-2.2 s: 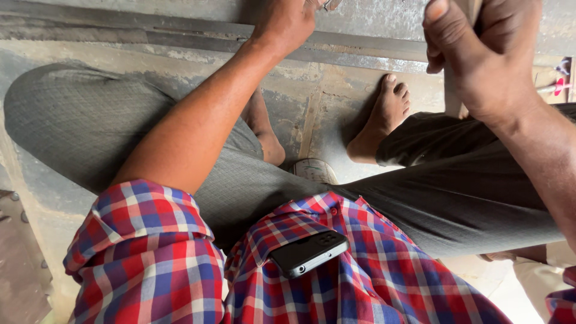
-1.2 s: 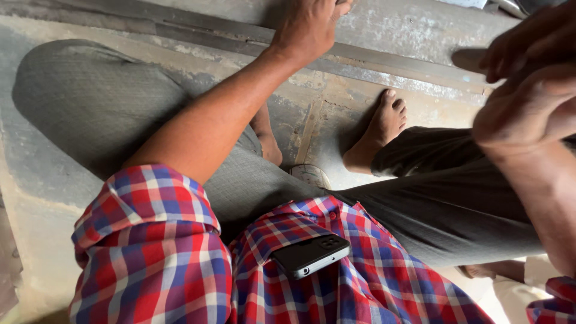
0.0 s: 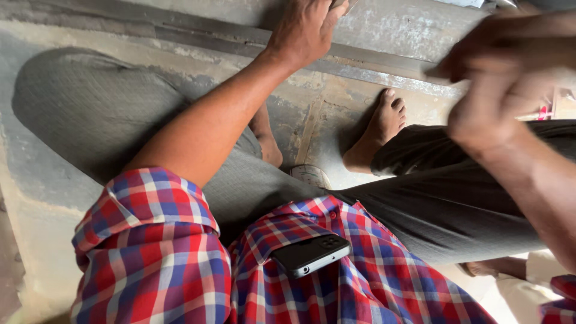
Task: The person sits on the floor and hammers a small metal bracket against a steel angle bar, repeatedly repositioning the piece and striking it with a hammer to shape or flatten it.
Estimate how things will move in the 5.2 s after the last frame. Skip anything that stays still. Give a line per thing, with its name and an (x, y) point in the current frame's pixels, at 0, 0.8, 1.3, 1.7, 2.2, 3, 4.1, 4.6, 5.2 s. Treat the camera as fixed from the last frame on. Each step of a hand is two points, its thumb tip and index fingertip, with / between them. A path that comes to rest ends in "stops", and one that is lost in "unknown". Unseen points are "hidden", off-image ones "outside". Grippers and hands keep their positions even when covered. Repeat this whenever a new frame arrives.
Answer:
hammer with wooden handle: (531, 56) (450, 39) (530, 54) (450, 32) (495, 21) (434, 36) (458, 35) (504, 55) (447, 32)
left hand: (338, 10)/outside (336, 2)/outside (341, 7)/outside outside (340, 2)/outside (338, 4)/outside outside (340, 8)/outside outside
right hand: (449, 35)/(433, 55) (421, 40)/(430, 55) (444, 65)/(442, 74) (418, 44)/(425, 53) (466, 34)/(456, 49) (405, 38)/(426, 64) (434, 28)/(436, 52) (421, 45)/(427, 75) (422, 35)/(430, 55)

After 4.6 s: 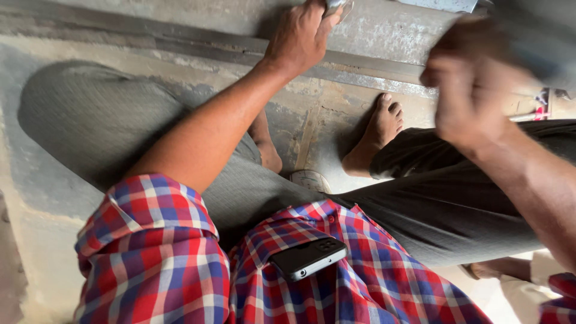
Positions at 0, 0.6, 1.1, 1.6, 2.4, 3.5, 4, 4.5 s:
hammer with wooden handle: (495, 59) (439, 38) (535, 54) (430, 34) (491, 53) (444, 23) (393, 42) (401, 124)
left hand: (336, 17)/(330, 9) (334, 8)/outside (339, 16)/(331, 2) outside/(323, 7) (335, 15)/(328, 7) (334, 13)/(330, 5) (332, 15)/outside unknown
right hand: (415, 50)/(422, 78) (415, 41)/(424, 60) (439, 52)/(443, 64) (407, 41)/(432, 60) (410, 49)/(420, 50) (426, 34)/(433, 54) (385, 52)/(403, 66) (369, 97)/(379, 115)

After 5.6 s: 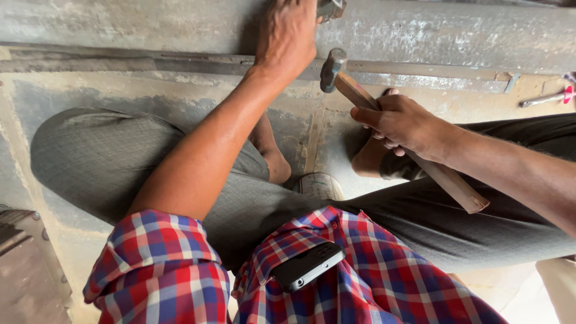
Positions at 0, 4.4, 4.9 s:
hammer with wooden handle: (400, 133) (383, 73) (385, 70)
right hand: (355, 110)/(370, 130) (349, 72)/(372, 80) (354, 69)/(375, 78)

